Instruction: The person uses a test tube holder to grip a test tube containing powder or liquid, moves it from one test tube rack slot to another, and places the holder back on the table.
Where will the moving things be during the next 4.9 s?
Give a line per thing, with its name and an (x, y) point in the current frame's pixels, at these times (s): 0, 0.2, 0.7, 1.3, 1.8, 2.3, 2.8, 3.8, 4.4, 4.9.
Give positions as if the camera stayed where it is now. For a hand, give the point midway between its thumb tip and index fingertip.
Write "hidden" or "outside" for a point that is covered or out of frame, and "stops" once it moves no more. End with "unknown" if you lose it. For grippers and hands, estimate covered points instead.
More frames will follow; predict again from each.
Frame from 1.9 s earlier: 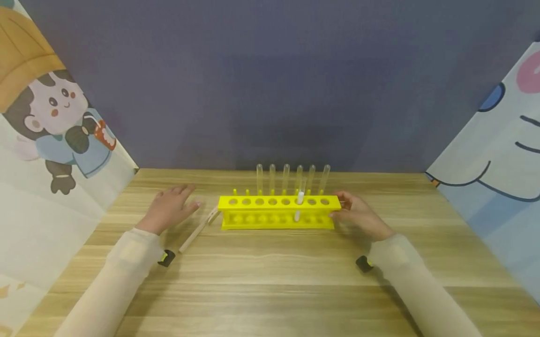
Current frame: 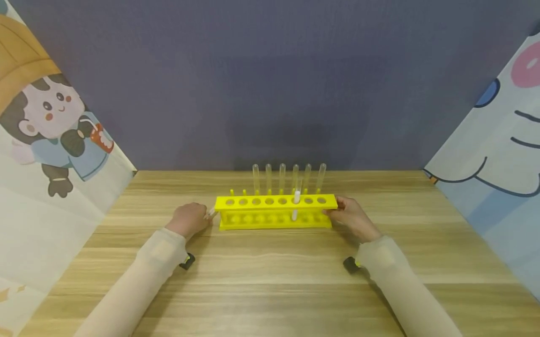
wooden test tube holder: (198, 227) (198, 226) (197, 217) (196, 204) (192, 196) (191, 191) (197, 187) (210, 187) (223, 185) (237, 184)
left hand: (206, 224) (206, 223) (201, 216) (198, 206) (197, 197) (192, 197) (198, 194) (214, 191) (225, 190) (238, 189)

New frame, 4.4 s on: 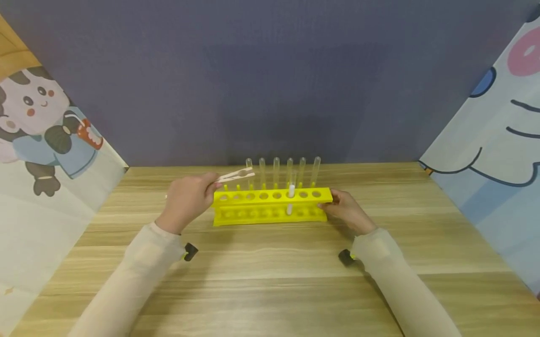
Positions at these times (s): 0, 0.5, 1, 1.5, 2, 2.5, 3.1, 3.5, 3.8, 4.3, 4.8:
wooden test tube holder: (215, 182) (230, 180) (242, 176) (252, 174) (259, 172) (263, 172) (266, 172) (266, 174) (266, 176) (266, 180) (266, 183)
left hand: (218, 186) (231, 185) (244, 181) (257, 178) (262, 178) (267, 176) (271, 176) (271, 177) (270, 180) (269, 184) (271, 186)

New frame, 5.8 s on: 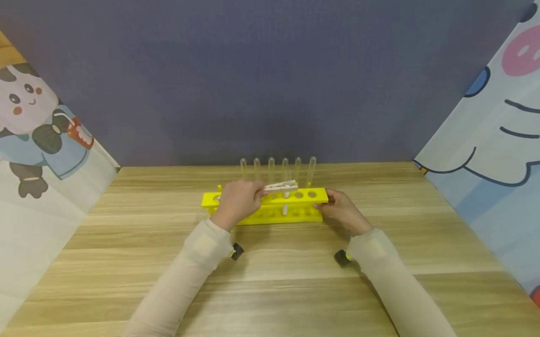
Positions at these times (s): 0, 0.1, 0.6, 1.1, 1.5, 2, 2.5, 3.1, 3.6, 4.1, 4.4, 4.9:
test tube with white powder: (287, 192) (287, 192) (287, 192) (287, 192) (287, 191) (288, 191) (286, 191) (286, 190) (286, 186) (285, 182) (284, 181) (286, 178)

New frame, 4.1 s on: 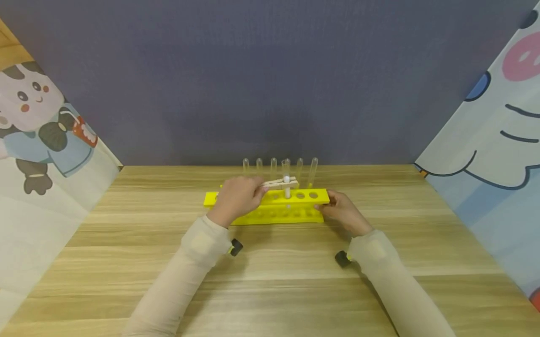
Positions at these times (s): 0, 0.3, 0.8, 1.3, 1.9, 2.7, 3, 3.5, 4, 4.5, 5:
wooden test tube holder: (261, 186) (259, 184) (259, 181) (260, 176) (261, 172) (271, 174) (273, 178) (274, 184) (275, 189) stops
test tube with white powder: (287, 183) (286, 181) (288, 178) (289, 174) (291, 170) (300, 172) (300, 175) (300, 180) (300, 187) stops
left hand: (264, 193) (263, 192) (263, 188) (263, 183) (268, 178) (277, 181) (279, 184) (280, 189) (282, 195) stops

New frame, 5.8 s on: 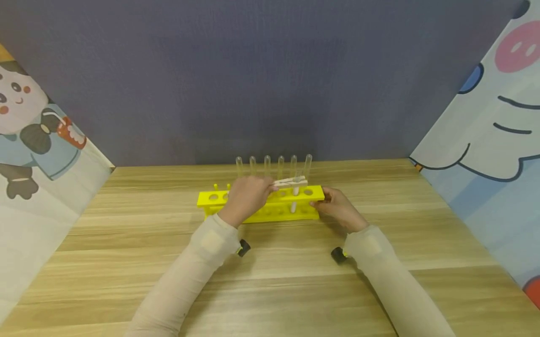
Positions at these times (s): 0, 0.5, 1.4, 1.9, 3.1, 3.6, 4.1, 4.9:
wooden test tube holder: (271, 184) (270, 179) (268, 173) (265, 175) (230, 179) (210, 181) (197, 184) (189, 194)
left hand: (277, 190) (276, 184) (274, 179) (272, 179) (235, 181) (215, 183) (201, 184) (194, 194)

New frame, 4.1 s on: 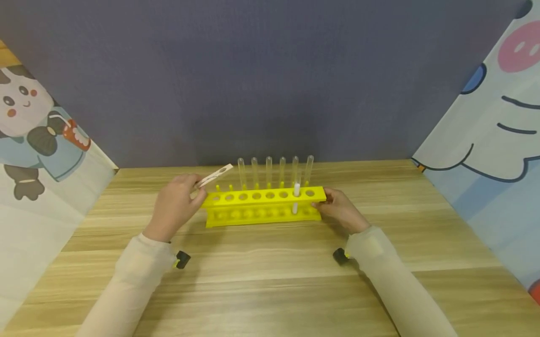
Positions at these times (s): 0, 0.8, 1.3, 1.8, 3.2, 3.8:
wooden test tube holder: (198, 185) (191, 195) (187, 203) (186, 214) (187, 221) (187, 220)
left hand: (202, 185) (196, 195) (192, 204) (195, 211) (189, 219) (191, 219)

